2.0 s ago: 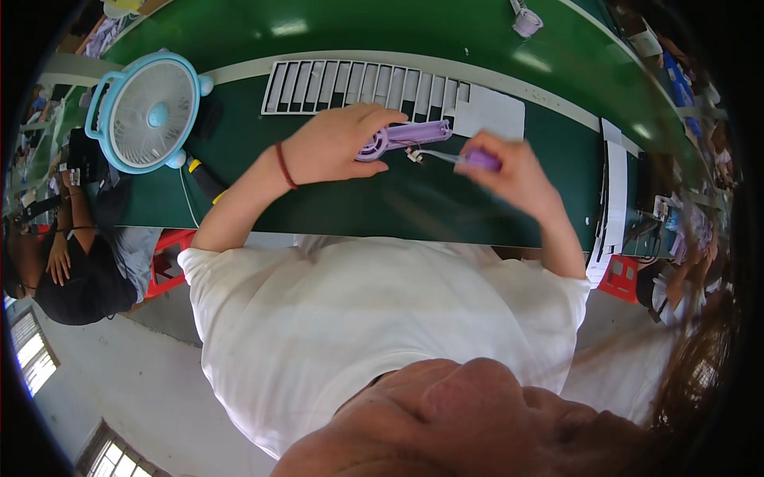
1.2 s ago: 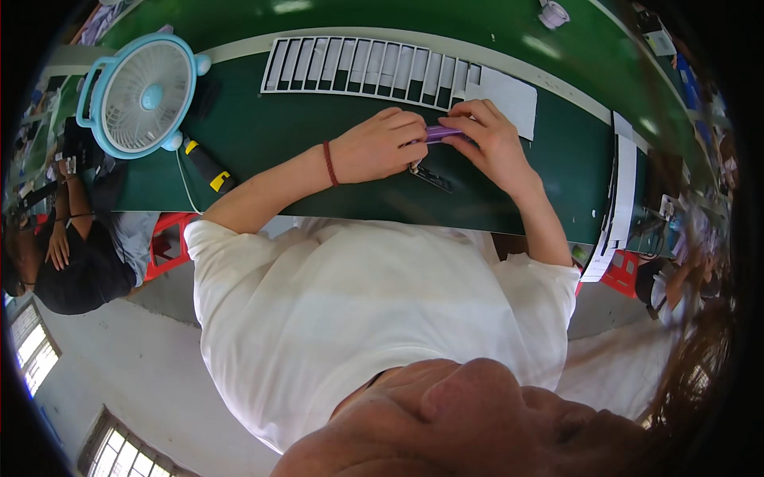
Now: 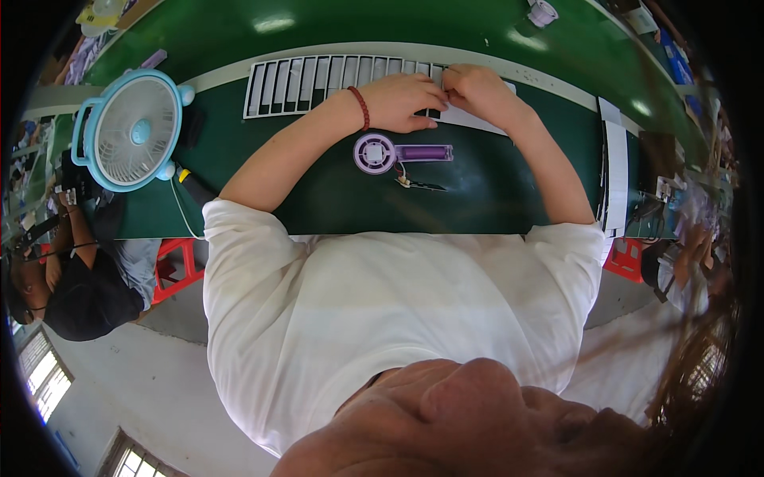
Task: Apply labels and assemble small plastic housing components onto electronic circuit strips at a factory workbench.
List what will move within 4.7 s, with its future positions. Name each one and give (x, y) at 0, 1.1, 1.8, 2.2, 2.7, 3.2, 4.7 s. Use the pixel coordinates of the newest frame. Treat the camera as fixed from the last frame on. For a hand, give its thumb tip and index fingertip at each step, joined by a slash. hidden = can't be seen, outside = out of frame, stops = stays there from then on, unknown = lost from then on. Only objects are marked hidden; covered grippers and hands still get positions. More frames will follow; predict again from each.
small white backing paper scrap: hidden hidden hidden hidden (420, 191) (453, 189) (453, 189)
left hand: (431, 127)/(441, 111) (403, 183)/(409, 172) (399, 182)/(409, 171) (399, 181)/(410, 172) (401, 178)/(403, 164) (396, 170)/(404, 158) (398, 167)/(413, 156)
right hand: (453, 95)/(455, 89) (443, 146)/(444, 139) (450, 148)/(447, 142) (454, 142)/(454, 135) (443, 177)/(437, 156) (440, 183)/(441, 159) (418, 195)/(428, 153)

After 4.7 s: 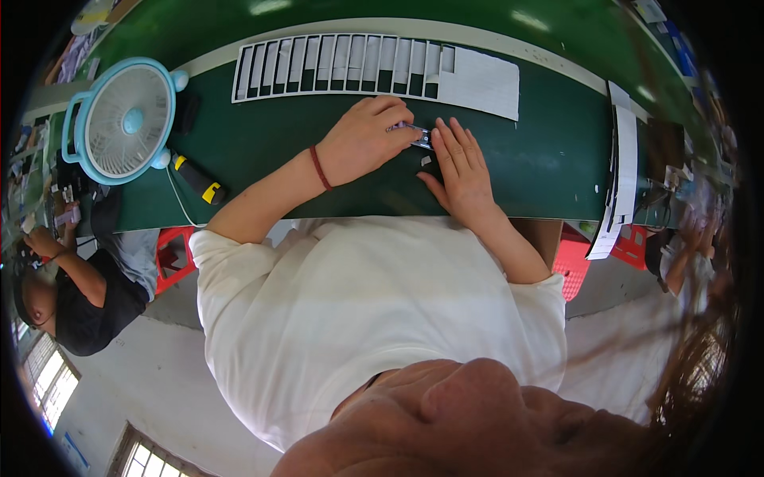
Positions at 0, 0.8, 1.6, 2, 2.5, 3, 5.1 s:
lilac handheld fan housing with wired battery and circuit board: (413, 135) outside (582, 17) stops
lilac handheld fan housing with wired battery and circuit board: hidden outside (422, 10) (399, 109) (417, 125) (422, 126) (431, 133)
left hand: (402, 146)/(418, 135) (357, 11)/outside (372, 16)/outside (381, 148)/(398, 102) (398, 151)/(410, 144) (403, 147)/(419, 136) (418, 154)/(432, 141)
right hand: (424, 175)/(434, 131) (523, 25)/outside (426, 29)/outside (461, 168)/(462, 146) (449, 135)/(435, 112) (446, 135)/(443, 122) (464, 121)/(472, 120)

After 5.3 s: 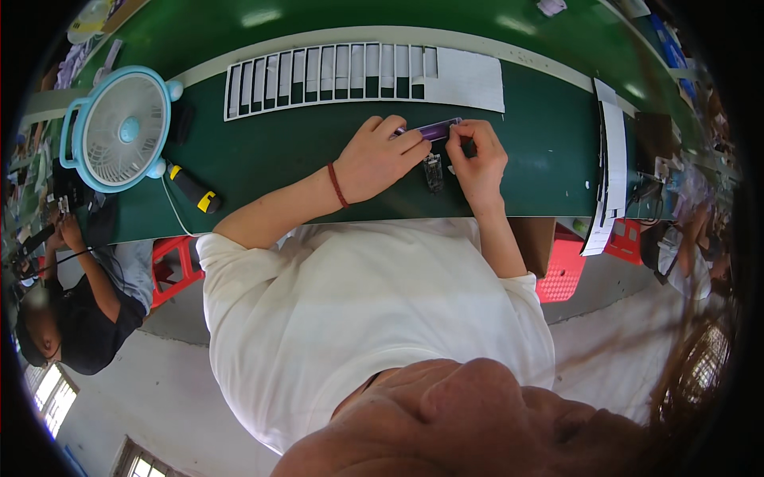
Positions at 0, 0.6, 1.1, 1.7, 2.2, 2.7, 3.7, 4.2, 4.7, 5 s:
lilac handheld fan housing with wired battery and circuit board: (420, 135) (420, 132) (421, 131) (413, 134) (413, 138) (417, 138) (422, 137) (490, 84) outside outside
left hand: (409, 157)/(422, 149) (407, 159)/(422, 151) (405, 160)/(422, 150) (400, 156)/(405, 140) (394, 150)/(402, 137) (396, 150)/(401, 144) (401, 147)/(413, 136) (404, 172)/(420, 127) (405, 161)/(424, 134) (403, 159)/(420, 134)
right hand: (452, 133)/(457, 131) (460, 133)/(459, 126) (461, 138)/(460, 131) (494, 154)/(485, 134) (454, 158)/(451, 133) (448, 164)/(447, 141) (426, 171)/(438, 134) (463, 126)/(478, 86) outside (512, 34)/(518, 10)

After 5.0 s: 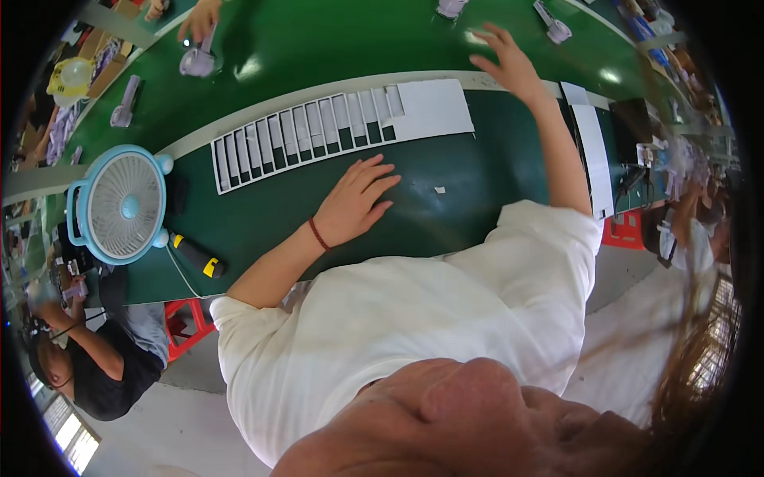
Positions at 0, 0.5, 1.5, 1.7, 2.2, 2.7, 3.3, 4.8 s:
lilac handheld fan housing with wired battery and circuit board: (199, 55) (199, 55) (286, 28) (364, 79) (366, 186) (391, 192) (391, 193) (386, 188)
small white backing paper scrap: (439, 190) (442, 194) (573, 242) hidden hidden hidden hidden hidden
left hand: (387, 205)/(399, 180) (388, 195)/(397, 169) (243, 49)/(239, 35) (313, 82)/(312, 56) (354, 219)/(367, 181) (379, 206)/(385, 196) (384, 208)/(393, 200) (398, 164)/(397, 138)
right hand: (476, 59)/(478, 32) (444, 203)/(444, 172) (562, 208)/(564, 213) (488, 177)/(506, 151) (437, 204)/(437, 185) (420, 187)/(407, 172) (421, 174)/(418, 166) (408, 108)/(407, 100)

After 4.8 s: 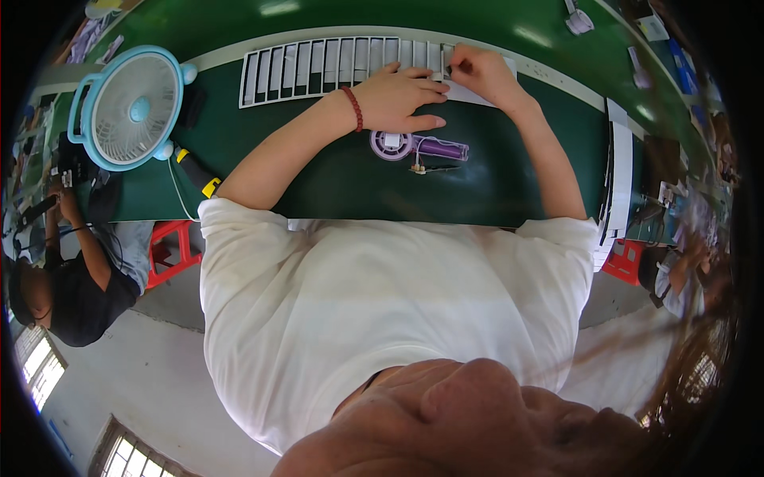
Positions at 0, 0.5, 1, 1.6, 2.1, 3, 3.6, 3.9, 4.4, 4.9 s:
lilac handheld fan housing with wired battery and circuit board: (415, 145) (427, 145) (430, 136) (430, 138) (428, 137) (430, 143) (429, 143) (431, 143) (431, 142) (428, 151)
left hand: (434, 124)/(437, 99) (403, 169)/(427, 149) (414, 174)/(419, 149) (412, 179)/(441, 152) (414, 175)/(440, 148) (410, 170)/(432, 158) (410, 168)/(429, 160) (410, 168)/(430, 161) (419, 174)/(428, 159) (407, 162)/(419, 151)
right hand: (454, 74)/(455, 66) (477, 131)/(481, 129) (456, 130)/(462, 127) (465, 135)/(462, 124) (466, 134)/(464, 129) (468, 144)/(466, 136) (467, 143)/(463, 137) (468, 136)/(468, 128) (467, 174)/(467, 154) (459, 178)/(460, 158)

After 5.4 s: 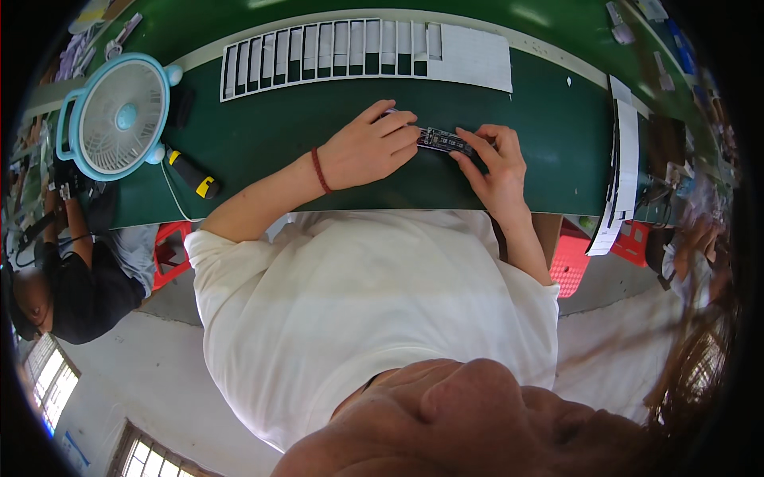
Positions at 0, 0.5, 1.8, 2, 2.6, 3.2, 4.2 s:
left hand: (402, 150)/(409, 145) (408, 149)/(411, 148) (398, 147)/(425, 138) (399, 147)/(428, 125) (398, 146)/(415, 135) (399, 145)/(403, 141) (403, 147)/(422, 135)
right hand: (459, 153)/(464, 131) (456, 156)/(457, 133) (441, 166)/(447, 135) (445, 159)/(450, 128) (453, 150)/(456, 128) (448, 157)/(451, 133) (434, 169)/(441, 139)

